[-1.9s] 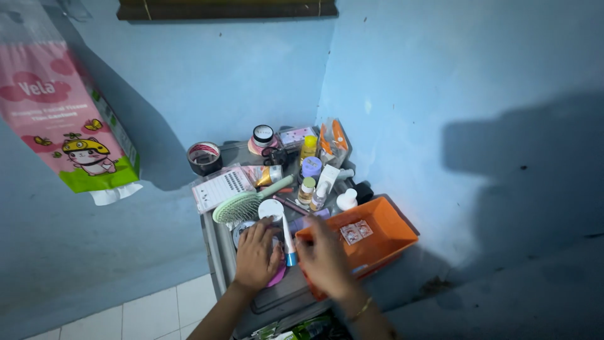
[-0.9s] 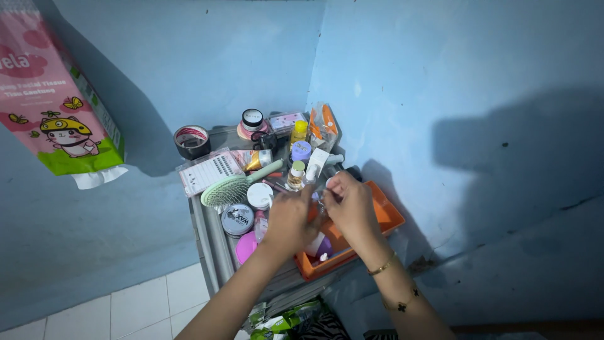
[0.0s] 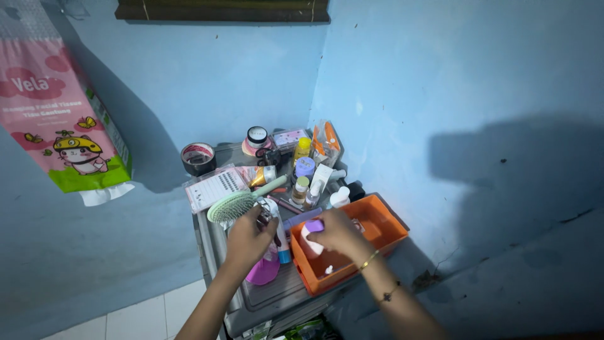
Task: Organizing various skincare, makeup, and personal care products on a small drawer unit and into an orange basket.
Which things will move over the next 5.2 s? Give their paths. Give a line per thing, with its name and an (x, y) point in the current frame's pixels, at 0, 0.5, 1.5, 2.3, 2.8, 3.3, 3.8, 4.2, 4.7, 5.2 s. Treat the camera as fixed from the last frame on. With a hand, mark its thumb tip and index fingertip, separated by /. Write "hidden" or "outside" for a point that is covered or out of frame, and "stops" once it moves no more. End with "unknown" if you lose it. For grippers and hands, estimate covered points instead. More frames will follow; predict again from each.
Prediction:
metal eyelash curler: (266, 212) (282, 207) (297, 214) (297, 214) (286, 213) (296, 212) (295, 209) (296, 207) (294, 210) (297, 219)
oval white bottle with purple cap: (311, 237) (306, 240) (305, 238) (307, 244) (326, 241) (312, 230) (308, 226) stops
tiny tube with white cap: (328, 270) (327, 265) (323, 254) (321, 248) hidden hidden hidden (310, 244) (311, 235) hidden
left hand: (275, 221)/(266, 218) (299, 217)/(289, 215) (312, 238)/(298, 220) (307, 236)/(297, 216) (302, 226)/(288, 219) (312, 234)/(301, 219) (309, 229)/(294, 215) (307, 226)/(294, 212) (304, 228)/(294, 215) (305, 237)/(297, 219)
right hand: (307, 239)/(314, 233) (306, 252)/(304, 240) (323, 259)/(319, 256) (319, 254)/(320, 246) (324, 248)/(332, 227) (316, 241)/(316, 226) (316, 251)/(309, 246) (317, 259)/(316, 256) (311, 241)/(321, 229) (316, 234)/(324, 216)

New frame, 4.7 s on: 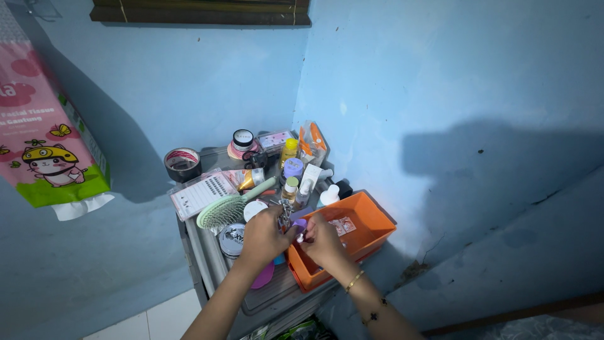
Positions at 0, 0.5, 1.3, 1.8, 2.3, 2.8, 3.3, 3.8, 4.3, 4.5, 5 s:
metal eyelash curler: (284, 212) (288, 222) (289, 224) stops
white bottle with teal label: (329, 195) (329, 195) (344, 183) (340, 228) (331, 224) (331, 223) (331, 223) (331, 223) (332, 223) (333, 224) (356, 213)
right hand: (301, 243)/(310, 230) (306, 235)/(313, 217) (352, 173)/(356, 167) (342, 217)/(347, 202) (334, 220)/(337, 205) (347, 230)/(350, 227) (360, 209)/(360, 211) (362, 207)/(361, 203) (338, 226)/(340, 195) (330, 221)/(336, 206) (355, 203)/(361, 196)

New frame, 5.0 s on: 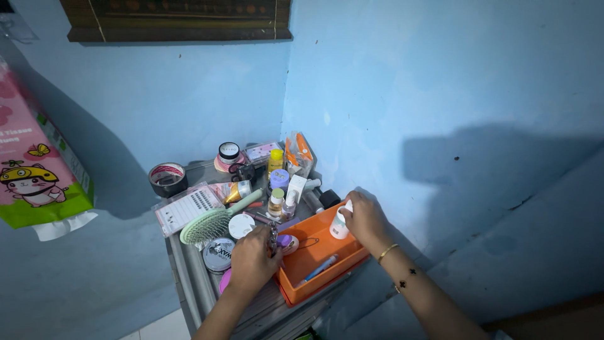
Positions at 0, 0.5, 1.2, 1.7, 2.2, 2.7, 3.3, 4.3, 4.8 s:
brown bottle with white cap: (313, 201) (313, 201) (319, 182) (323, 166) (354, 229) (350, 229) (345, 226) stops
small white spray bottle: (313, 184) (313, 184) (313, 184) (313, 184) (313, 184) (313, 184) (313, 184) (323, 159) (355, 237)
right hand: (341, 211)/(347, 204) (330, 177)/(341, 175) (310, 208)/(313, 200) (327, 173)/(338, 162) (356, 240)/(367, 228) (353, 236)/(355, 222) (317, 175)/(314, 167) (327, 163)/(330, 150) (355, 242)/(351, 236)

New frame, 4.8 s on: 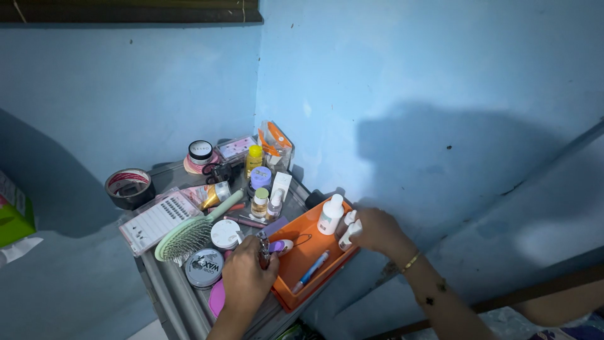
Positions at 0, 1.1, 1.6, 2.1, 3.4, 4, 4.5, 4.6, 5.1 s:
white bottle with teal label: (330, 215) (322, 229) stops
small white spray bottle: (350, 235) (344, 246) (349, 239) (356, 221) hidden hidden hidden (333, 210) (333, 210)
jar with black lid: (314, 199) (314, 199) (314, 199) (314, 199) (313, 204) (238, 205) (221, 236) stops
right hand: (351, 241)/(345, 235) (319, 223)/(325, 212) (347, 243)/(356, 221) (358, 219)/(365, 208) (307, 206)/(313, 196) (240, 203)/(237, 190) (233, 190)/(238, 172) (255, 166)/(263, 150) (282, 184)/(286, 172)

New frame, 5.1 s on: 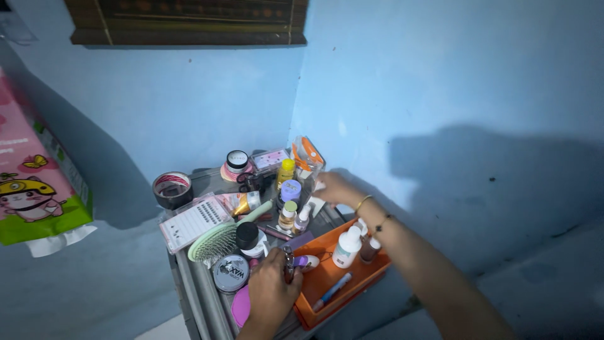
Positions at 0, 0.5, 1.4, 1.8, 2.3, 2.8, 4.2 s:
metal eyelash curler: (289, 261) (287, 259) (287, 260) (286, 260) (289, 266) (292, 267) (337, 245)
oval white bottle with purple cap: (306, 262) (305, 261) (305, 262) (304, 261) (315, 273) stops
tall white carton: (314, 203) (392, 202) (388, 261) (392, 263) (425, 289) stops
small amber serum dropper bottle: (302, 219) (302, 219) (302, 219) (302, 219) (302, 219) (319, 201) (351, 235)
left hand: (298, 272)/(288, 263) (297, 269)/(285, 262) (297, 271)/(284, 266) (296, 270)/(284, 266) (305, 277)/(287, 266) (310, 284)/(292, 266) (351, 265)/(338, 251)
right hand: (312, 195)/(317, 184) (408, 192)/(395, 177) (392, 257)/(380, 245) (380, 247)/(384, 222) (315, 204)/(317, 194) (326, 195)/(324, 189) (356, 233)/(356, 230)

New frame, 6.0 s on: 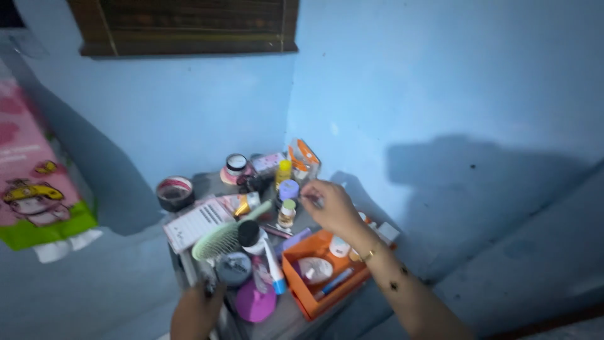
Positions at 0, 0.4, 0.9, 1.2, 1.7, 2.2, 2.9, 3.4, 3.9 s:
metal eyelash curler: (208, 278) (219, 301) hidden hidden hidden hidden (222, 301) stops
orange and clear bag of cotton buds: (303, 160) (303, 160) (303, 160) (298, 157) (301, 145) (242, 185) (224, 205) (206, 214) (226, 219)
left hand: (223, 290)/(210, 284) (225, 308)/(210, 295) unknown
right hand: (303, 203)/(304, 199) (338, 219)/(336, 214) (329, 191)/(330, 187) (306, 177)/(304, 157) (314, 152)/(312, 149) (261, 199)/(261, 195) (266, 231)/(263, 231) (259, 237)/(257, 233) (282, 177)/(281, 175)

